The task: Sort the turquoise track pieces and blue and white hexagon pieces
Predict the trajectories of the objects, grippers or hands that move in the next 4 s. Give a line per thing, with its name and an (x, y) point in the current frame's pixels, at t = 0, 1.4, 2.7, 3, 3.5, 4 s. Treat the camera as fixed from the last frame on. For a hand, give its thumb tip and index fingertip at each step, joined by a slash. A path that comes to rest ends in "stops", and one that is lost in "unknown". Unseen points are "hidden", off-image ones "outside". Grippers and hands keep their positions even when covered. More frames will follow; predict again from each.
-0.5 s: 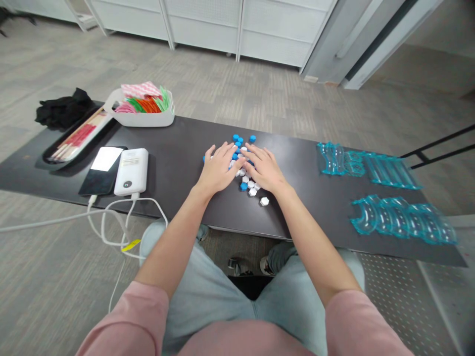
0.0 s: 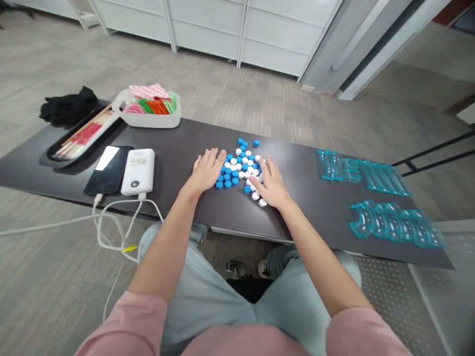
pile of blue and white hexagon pieces: (240, 170) (224, 162) stops
wavy turquoise track piece: (324, 165) (324, 165) (326, 161) (295, 158) (276, 156) (270, 156)
wavy turquoise track piece: (335, 166) (335, 166) (344, 162) (308, 157) (285, 156) (293, 159)
left hand: (223, 150)/(219, 149) (225, 176)/(215, 151) (273, 176)/(270, 169) (270, 174)/(267, 166) (279, 183)/(284, 168) (268, 178)/(271, 165)
right hand: (249, 176)/(258, 158) (228, 136)/(229, 136) (317, 169)/(329, 160) (290, 168)/(299, 155) (281, 177)/(277, 173) (297, 171)/(294, 170)

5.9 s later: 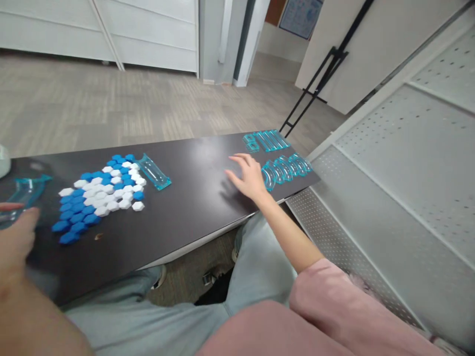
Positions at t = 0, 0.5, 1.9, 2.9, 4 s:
wavy turquoise track piece: (17, 199) (27, 202) stops
curved turquoise track piece: (268, 178) (255, 181) (117, 232) (95, 242) (95, 242)
curved turquoise track piece: (278, 173) (262, 173) (148, 219) (134, 226) (134, 226)
curved turquoise track piece: (286, 170) (271, 169) (179, 157) (157, 152) (157, 152)
bunch of curved turquoise track pieces: (299, 166) (299, 166) (299, 166) (292, 161) (219, 187)
right hand: (226, 173)/(227, 160) (251, 178)/(255, 170) (179, 169)/(177, 154) (283, 161)/(289, 153) (217, 186)/(216, 185)

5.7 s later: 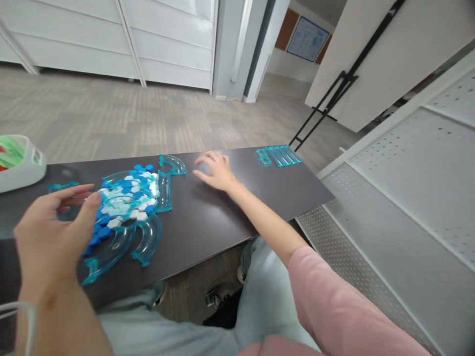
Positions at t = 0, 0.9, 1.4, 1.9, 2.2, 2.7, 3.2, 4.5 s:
short turquoise track pieces: (263, 157) (232, 169) (114, 190) (129, 189) (139, 193) (139, 193) (139, 193) hidden
straight turquoise track piece: (274, 156) (274, 156) (274, 156) (274, 156) (274, 156) (269, 155) (207, 175) (201, 193)
straight turquoise track piece: (281, 155) (281, 155) (281, 155) (281, 155) (281, 155) (276, 153) (219, 175) (214, 189)
straight turquoise track piece: (287, 155) (287, 155) (287, 155) (287, 155) (287, 155) (282, 151) (230, 174) (226, 187)
straight turquoise track piece: (294, 154) (294, 154) (294, 154) (294, 154) (294, 154) (287, 149) (238, 174) (237, 182)
right hand: (196, 171)/(196, 165) (230, 172)/(232, 168) (105, 204)/(104, 191) (125, 198)/(117, 180) (241, 157)/(240, 152) (277, 156)/(278, 155) (248, 161)/(249, 158) (232, 180)/(233, 169)

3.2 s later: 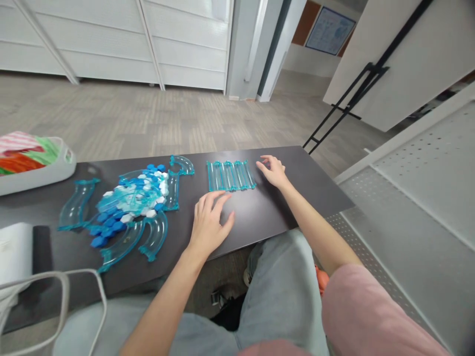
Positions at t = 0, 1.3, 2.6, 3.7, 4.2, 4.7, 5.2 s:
straight turquoise track piece: (214, 176) (207, 193) (178, 178) (65, 211) (70, 219) stops
straight turquoise track piece: (225, 176) (220, 191) (186, 182) (193, 199) (190, 200) (199, 187) (196, 186)
straight turquoise track piece: (236, 176) (232, 188) (194, 188) (201, 199) (204, 198) (214, 193) (225, 190)
straight turquoise track piece: (246, 175) (245, 183) (211, 181) (219, 196) (217, 196) (220, 193) (233, 185)
left hand: (230, 211)/(231, 195) (215, 199)/(198, 181) (193, 183)/(164, 164) (77, 207)/(65, 210) (191, 195)/(194, 187) (216, 203)/(212, 191) (206, 203)/(205, 193)
right hand: (257, 163)/(259, 160) (238, 182)/(241, 170) (196, 175)/(193, 158) (190, 177)/(189, 170) (210, 185)/(212, 180) (219, 181)/(216, 178) (229, 168)/(231, 166)

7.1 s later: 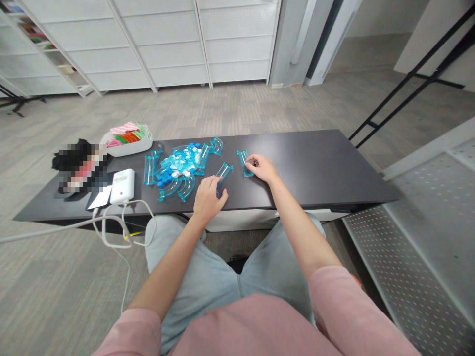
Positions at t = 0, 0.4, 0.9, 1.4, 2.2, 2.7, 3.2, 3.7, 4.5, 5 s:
straight turquoise track piece: (223, 173) (225, 178) (225, 178) (227, 178) (231, 178) (231, 175) (237, 176) (232, 183) (231, 185) (232, 187)
straight turquoise track piece: (246, 163) (261, 167) (262, 171) (244, 178) (242, 176) (244, 175) (240, 176) (236, 182) (235, 184) (243, 175)
left hand: (223, 190)/(223, 179) (225, 192)/(229, 184) (228, 193)/(230, 186) (227, 192)/(230, 191) (229, 192)/(231, 188) (228, 190)/(229, 185) (232, 193)/(234, 190) (241, 205)/(233, 169) (241, 205)/(227, 161) (245, 209)/(228, 162)
right hand: (246, 165)/(246, 165) (259, 173)/(260, 166) (262, 181)/(264, 177) (245, 192)/(246, 183) (249, 191)/(245, 182) (247, 191)/(245, 181) (243, 193)/(241, 186) (243, 198)/(238, 194) (231, 184)/(234, 171) (234, 179)/(244, 162)

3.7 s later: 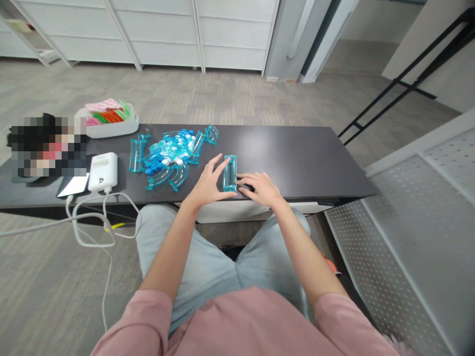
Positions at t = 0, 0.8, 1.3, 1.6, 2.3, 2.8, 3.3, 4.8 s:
straight turquoise track piece: (229, 173) (220, 174) (221, 175) (222, 175) (222, 175) (223, 175) (225, 175) (323, 135)
straight turquoise track piece: (232, 173) (223, 172) (233, 164) (234, 167) (232, 172) (232, 172) (234, 171) (332, 133)
left hand: (236, 196)/(230, 159) (236, 196)/(225, 150) (240, 200)/(225, 151) (241, 198)/(229, 154) (233, 189)/(226, 167) (232, 187)/(230, 174) (229, 184)/(225, 167) (231, 186)/(226, 170)
right hand: (239, 189)/(233, 185) (227, 175)/(230, 161) (230, 169)/(240, 153) (233, 173)/(238, 158) (236, 178)/(233, 170) (236, 174)/(233, 168) (237, 189)/(229, 182) (315, 148)/(329, 139)

